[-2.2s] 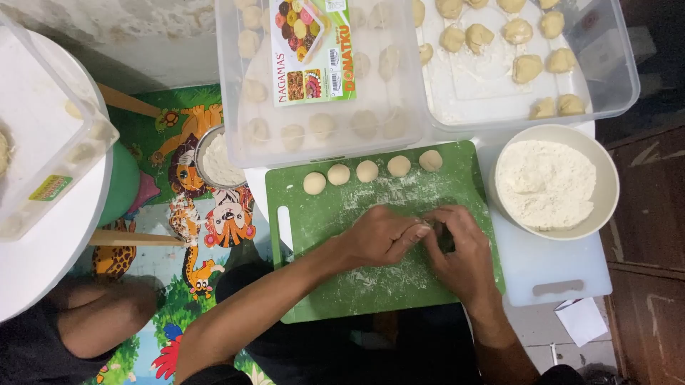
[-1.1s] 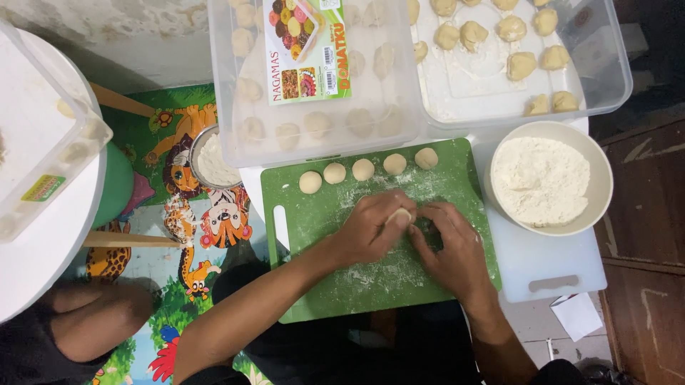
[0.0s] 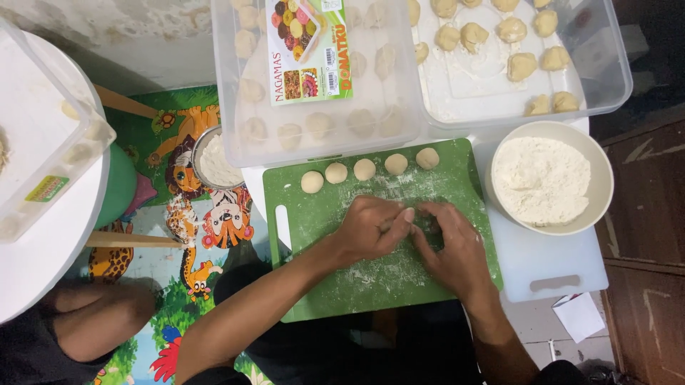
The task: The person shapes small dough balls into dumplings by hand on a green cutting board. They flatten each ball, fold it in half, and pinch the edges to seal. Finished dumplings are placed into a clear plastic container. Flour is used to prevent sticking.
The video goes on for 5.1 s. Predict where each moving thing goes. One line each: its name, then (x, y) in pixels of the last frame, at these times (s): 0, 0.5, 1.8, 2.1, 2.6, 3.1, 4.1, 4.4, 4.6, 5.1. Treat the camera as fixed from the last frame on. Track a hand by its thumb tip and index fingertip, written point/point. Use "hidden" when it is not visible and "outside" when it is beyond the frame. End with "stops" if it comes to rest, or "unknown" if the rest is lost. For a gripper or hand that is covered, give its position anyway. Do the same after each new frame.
small pale dough ball: (404, 216) (410, 214) (399, 221) (401, 218) (404, 214) (407, 210) (427, 228) (445, 221) (441, 232) (445, 239)
left hand: (411, 213)/(407, 227) (430, 212)/(429, 202) (421, 218)/(406, 221) (421, 211)/(437, 194) (421, 223)/(400, 238) (427, 220)/(436, 185) (419, 219)/(434, 187) (415, 205)/(427, 188) stops
right hand: (413, 230)/(417, 208) (415, 229)/(421, 213) (412, 228)/(415, 211) (410, 228)/(418, 216) (415, 230)/(415, 210) (416, 227)/(426, 197) (421, 231)/(424, 217) (440, 219)/(433, 205) (420, 224)/(421, 222) (424, 226)/(418, 227)

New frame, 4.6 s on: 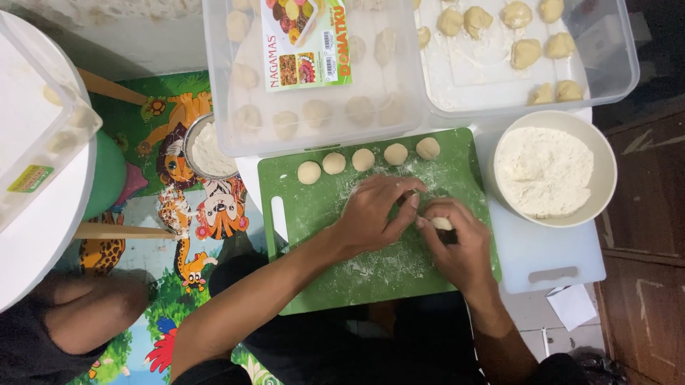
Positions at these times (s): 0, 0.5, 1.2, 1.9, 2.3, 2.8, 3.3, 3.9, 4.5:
small pale dough ball: (441, 224) (445, 231) (444, 220) (447, 236) (449, 222) (441, 218) (433, 214) (446, 233) (443, 222)
right hand: (419, 216)/(420, 213) (424, 218)/(417, 219) (430, 214)/(427, 198) (415, 224)/(426, 230) (446, 213)/(432, 222) (437, 215)/(430, 238) (439, 210)/(425, 196) (422, 217)/(427, 235) (426, 217)/(427, 204)

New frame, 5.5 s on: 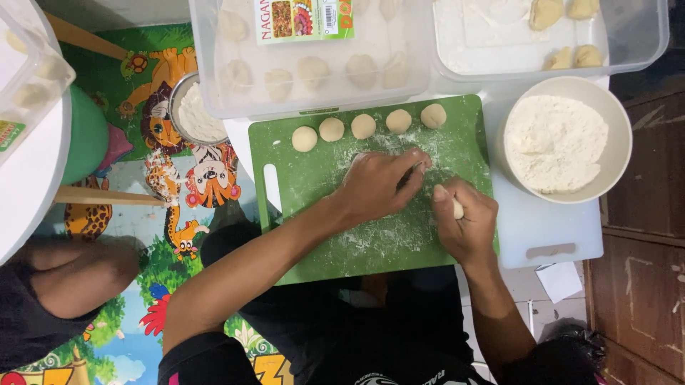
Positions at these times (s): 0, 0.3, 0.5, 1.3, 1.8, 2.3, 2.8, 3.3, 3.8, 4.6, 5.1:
small pale dough ball: (456, 209) (454, 213) (454, 205) (450, 198) (462, 205) (459, 213) (498, 207) (460, 205) (462, 198) (456, 191) (451, 206)
right hand: (441, 186)/(436, 210) (439, 185)/(431, 215) (439, 181)/(426, 181) (431, 185)/(430, 184) (445, 185)/(440, 196) (439, 189)/(431, 200) (481, 195)/(485, 200) (468, 202)/(446, 204) (443, 181)/(453, 172) (447, 189)/(447, 171) (449, 197)/(442, 235)

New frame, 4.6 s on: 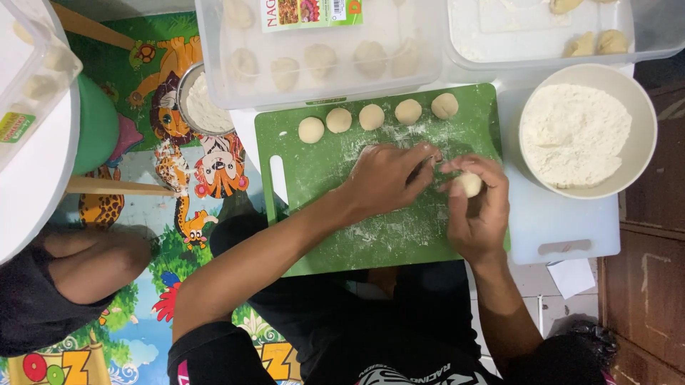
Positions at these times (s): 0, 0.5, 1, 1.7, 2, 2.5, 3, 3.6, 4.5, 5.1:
small pale dough ball: (469, 184) (463, 200) (459, 213) (467, 216) (464, 197) (462, 183) (445, 188) (411, 178) (409, 183) (407, 187)
left hand: (431, 163)/(433, 160) (428, 163)/(434, 160) (430, 164)/(434, 160) (428, 166)/(433, 161) (429, 167)/(433, 162) (444, 189)/(465, 160) (443, 201)/(457, 175) (442, 179)/(442, 174) (433, 174)/(408, 201) (435, 179)/(410, 195)
right hand: (460, 182)/(460, 163) (462, 190)/(453, 229) (435, 193)/(437, 212) (448, 197)/(434, 202) (451, 188)/(447, 180) (442, 185)/(469, 169) (437, 192)/(467, 178) (443, 196)/(464, 173) (439, 194)/(455, 172) (440, 194)/(453, 173)

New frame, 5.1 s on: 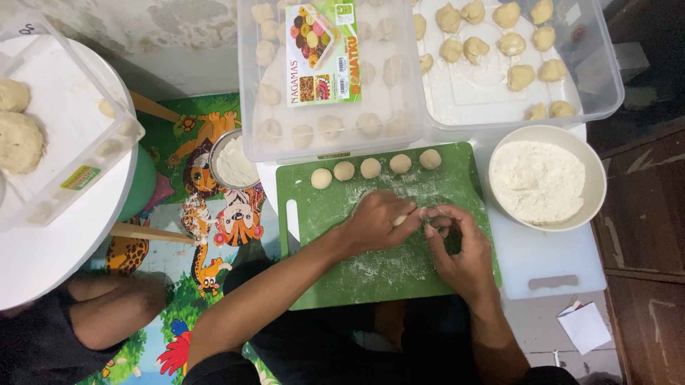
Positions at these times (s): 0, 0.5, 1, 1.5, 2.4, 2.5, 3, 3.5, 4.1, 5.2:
left hand: (422, 211)/(404, 227) (425, 201)/(430, 199) (421, 207)/(399, 230) (411, 194)/(429, 182) (427, 216)/(406, 223) (425, 212)/(400, 224) (421, 208)/(423, 208) (387, 246)/(389, 214) (380, 264)/(377, 244) (366, 259)/(375, 241)
right hand: (429, 226)/(438, 208) (427, 225)/(437, 208) (429, 224)/(434, 210) (433, 227)/(437, 211) (431, 226)/(436, 211) (430, 227)/(435, 213) (428, 224)/(433, 212) (415, 227)/(417, 213) (406, 253)/(406, 215) (369, 278)/(371, 236)

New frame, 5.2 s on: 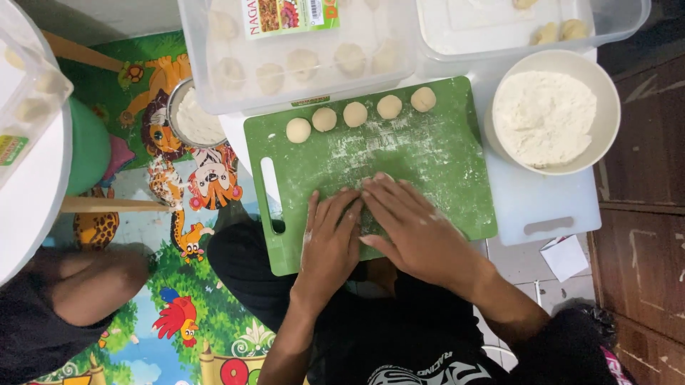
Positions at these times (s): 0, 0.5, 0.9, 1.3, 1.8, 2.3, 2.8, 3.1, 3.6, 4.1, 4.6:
small pale dough ball: hidden hidden (408, 183) (404, 181) (400, 177) (387, 174) (383, 172) (380, 170) (380, 171) (379, 173) hidden
left hand: (355, 219)/(364, 199) (347, 222)/(362, 202) (348, 220)/(364, 196) (353, 221)/(366, 197) (427, 218)/(430, 182) (392, 203)/(388, 165) (442, 194)/(434, 157) (384, 199)/(379, 157) (439, 202)/(449, 172) (377, 199)/(376, 157) (420, 206)/(439, 180)
right hand: (361, 241)/(360, 195) (351, 221)/(354, 174) (399, 222)/(409, 172) (368, 250)/(357, 201) (449, 187)/(447, 150) (442, 190)/(442, 155) (463, 191)/(479, 151) (459, 192)/(472, 151) (463, 196)/(480, 154) (460, 196)/(470, 158) (453, 201)/(465, 160)

